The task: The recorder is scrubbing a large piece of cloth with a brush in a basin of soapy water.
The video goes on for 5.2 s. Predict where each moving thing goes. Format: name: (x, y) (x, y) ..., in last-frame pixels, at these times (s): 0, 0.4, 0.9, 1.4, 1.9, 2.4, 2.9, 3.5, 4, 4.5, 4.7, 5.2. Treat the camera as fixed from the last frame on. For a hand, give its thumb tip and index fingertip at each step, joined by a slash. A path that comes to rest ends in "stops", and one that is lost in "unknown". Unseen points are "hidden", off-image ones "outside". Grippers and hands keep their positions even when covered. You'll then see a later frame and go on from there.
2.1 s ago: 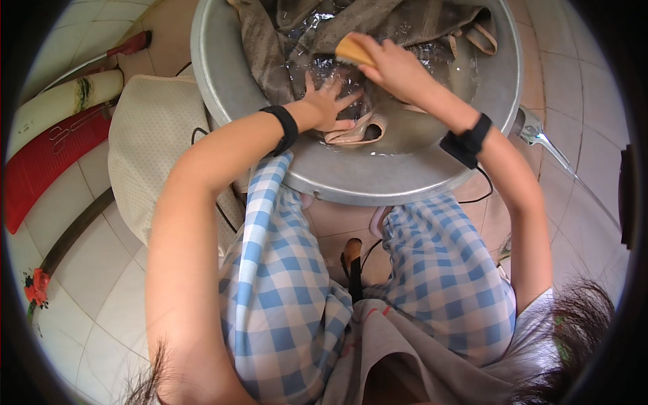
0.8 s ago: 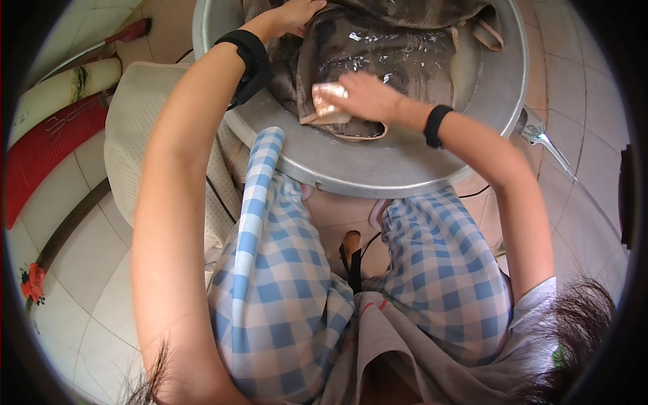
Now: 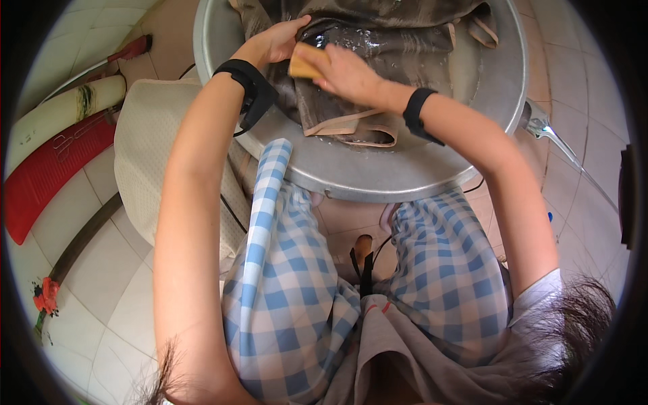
yellow wooden scrub brush: (309, 63) (315, 84) (323, 115) (353, 85) (346, 33) (347, 94) (350, 104) (383, 28) (377, 120) (389, 38) (390, 82) (351, 65)
large gray-brown cloth with tan trim: (375, 49) (364, 43) (367, 47) (365, 48) (359, 61) (361, 51) (360, 52) (361, 56) (363, 57) (360, 59) (357, 57) (362, 41)
right hand: (313, 80)/(295, 54) (327, 90)/(302, 74) (333, 116)/(307, 105) (368, 89)/(341, 75) (353, 46)/(333, 24) (361, 98)/(337, 87) (365, 108)/(339, 96) (388, 42)/(374, 14) (387, 121)/(364, 110) (397, 52)/(386, 26) (401, 94)/(383, 75) (361, 85)/(342, 62)

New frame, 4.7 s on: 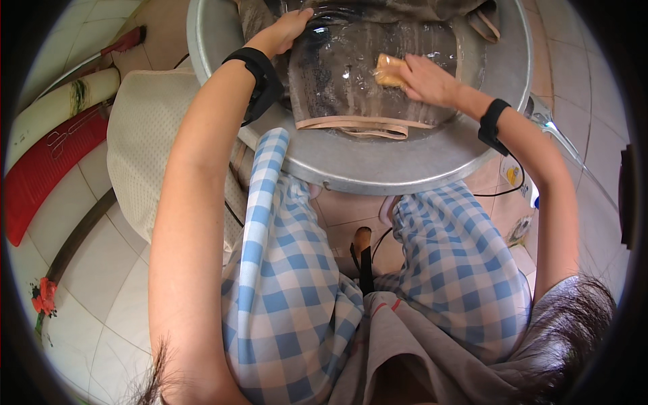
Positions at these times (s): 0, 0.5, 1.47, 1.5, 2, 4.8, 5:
yellow wooden scrub brush: (394, 72) (355, 54) (400, 29) (390, 30) (390, 46) (440, 55) (356, 68)
large gray-brown cloth with tan trim: (360, 47) (366, 31) (355, 47) (357, 48) (356, 48) (360, 50) (360, 42)
left hand: (309, 9)/(311, 14) (315, 8)/(308, 13) (307, 17)/(302, 20) (310, 16)/(305, 19) (318, 17)/(312, 19) (300, 67)/(299, 27) (297, 68)/(292, 28)
right hand: (405, 85)/(387, 65) (364, 74)/(346, 50) (394, 44)/(401, 14) (383, 48)/(387, 16) (394, 62)/(378, 31) (428, 54)/(436, 31) (358, 84)/(355, 49)

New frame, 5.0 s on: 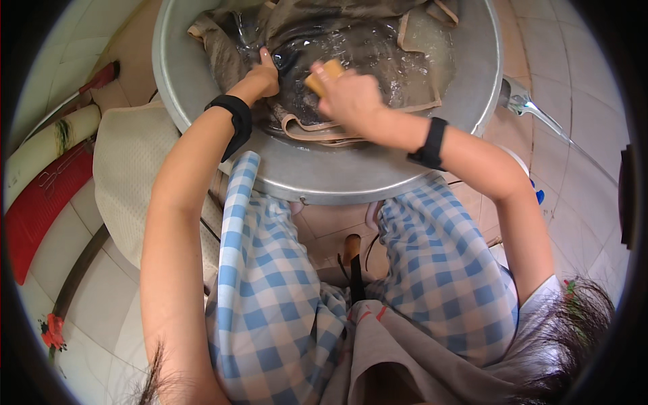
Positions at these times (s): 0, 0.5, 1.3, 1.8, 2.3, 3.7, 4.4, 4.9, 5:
yellow wooden scrub brush: (326, 79) (405, 74) (343, 47) (419, 51) (316, 35) (322, 65) (317, 74) (354, 24) (348, 30)
large gray-brown cloth with tan trim: (329, 51) (333, 56) (323, 50) (333, 49) (325, 61) (317, 47) (314, 48) (328, 63) (329, 63)
left hand: (269, 85)/(261, 45) (276, 83)/(265, 44) (280, 89)/(269, 49) (283, 85)/(272, 46) (284, 85)/(273, 46) (328, 113)/(327, 104) (330, 150)/(325, 149) (334, 160)/(332, 158) (334, 161)/(332, 159)
right hand: (329, 95)/(322, 60) (396, 79)/(398, 53) (346, 57)/(350, 33) (410, 51)/(419, 27) (321, 47)/(313, 20) (329, 80)/(320, 48) (331, 85)/(308, 69) (355, 35)/(340, 16) (351, 40)/(336, 20)

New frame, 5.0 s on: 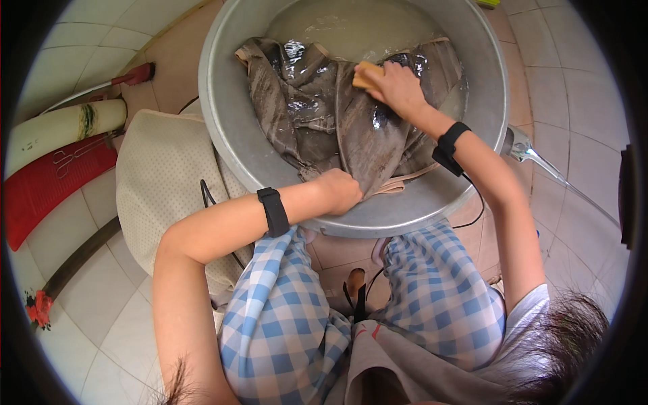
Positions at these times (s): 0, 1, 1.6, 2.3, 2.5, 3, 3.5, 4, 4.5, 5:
yellow wooden scrub brush: (370, 77) (347, 141) (332, 145) (351, 142) (359, 141) (363, 140) (416, 93) (383, 133) (358, 164) (408, 105)
large gray-brown cloth with tan trim: (349, 106) (352, 107) (352, 104) (354, 106) (354, 108) (354, 103) (358, 108) (354, 105) (351, 109) (360, 119)
left hand: (346, 197)/(344, 195) (344, 202)/(342, 201) (345, 202)/(343, 201) (344, 200)/(342, 200) (345, 201)/(342, 200) (343, 201)/(338, 197) (349, 199)/(343, 194) (351, 190)/(345, 188) (341, 184)/(339, 183) (341, 158)/(336, 153)
right hand: (371, 87)/(360, 67) (354, 153)/(339, 141) (339, 151)/(323, 140) (355, 152)/(346, 137) (363, 154)/(352, 142) (364, 150)/(359, 131) (408, 102)/(410, 86) (382, 145)/(377, 126) (360, 167)/(362, 148) (403, 109)/(409, 94)

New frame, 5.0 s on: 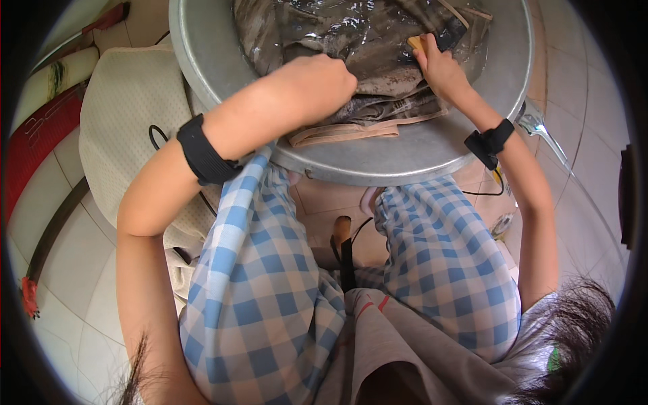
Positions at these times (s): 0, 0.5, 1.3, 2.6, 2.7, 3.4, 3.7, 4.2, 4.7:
yellow wooden scrub brush: (419, 47) (391, 53) (396, 36) (333, 53) (376, 36) (356, 40) (409, 23) (385, 33) (346, 49)
large gray-brown cloth with tan trim: (367, 49) (367, 54) (374, 53) (344, 71) (347, 59) (341, 52) (351, 45) (349, 50) (333, 58)
left hand: (339, 90)/(333, 84) (348, 74)/(342, 64) (335, 77)/(333, 66) (267, 96)/(284, 87) (269, 95)/(287, 86) (277, 98)/(291, 91) (280, 100)/(291, 90) stops
right hand: (413, 50)/(421, 35) (389, 56)/(397, 42) (393, 41)/(399, 27) (332, 61)/(326, 35) (372, 43)/(372, 21) (353, 54)/(345, 29) (397, 30)/(405, 11) (383, 44)/(380, 21) (343, 60)/(344, 36)

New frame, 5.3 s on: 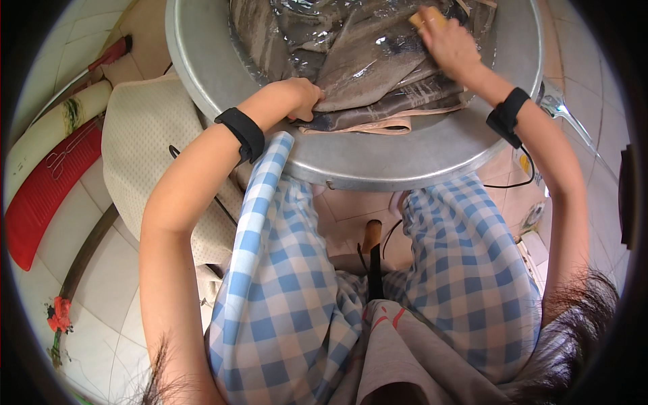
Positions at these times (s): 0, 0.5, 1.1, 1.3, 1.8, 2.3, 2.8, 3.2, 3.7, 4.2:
yellow wooden scrub brush: (428, 21) (388, 67) (337, 101) (368, 47) (353, 35) outside (342, 27) outside (369, 20) outside
large gray-brown cloth with tan trim: (359, 53) (358, 43) (360, 37) (357, 28) (359, 16) (361, 32) (359, 20) (359, 31) (354, 36) (361, 35)
right hand: (419, 30)/(422, 12) (389, 81)/(378, 58) (339, 111)/(325, 88) (372, 58)/(355, 38) (356, 52)/(340, 28) outside (346, 40)/(336, 15) outside (366, 32)/(365, 7) outside

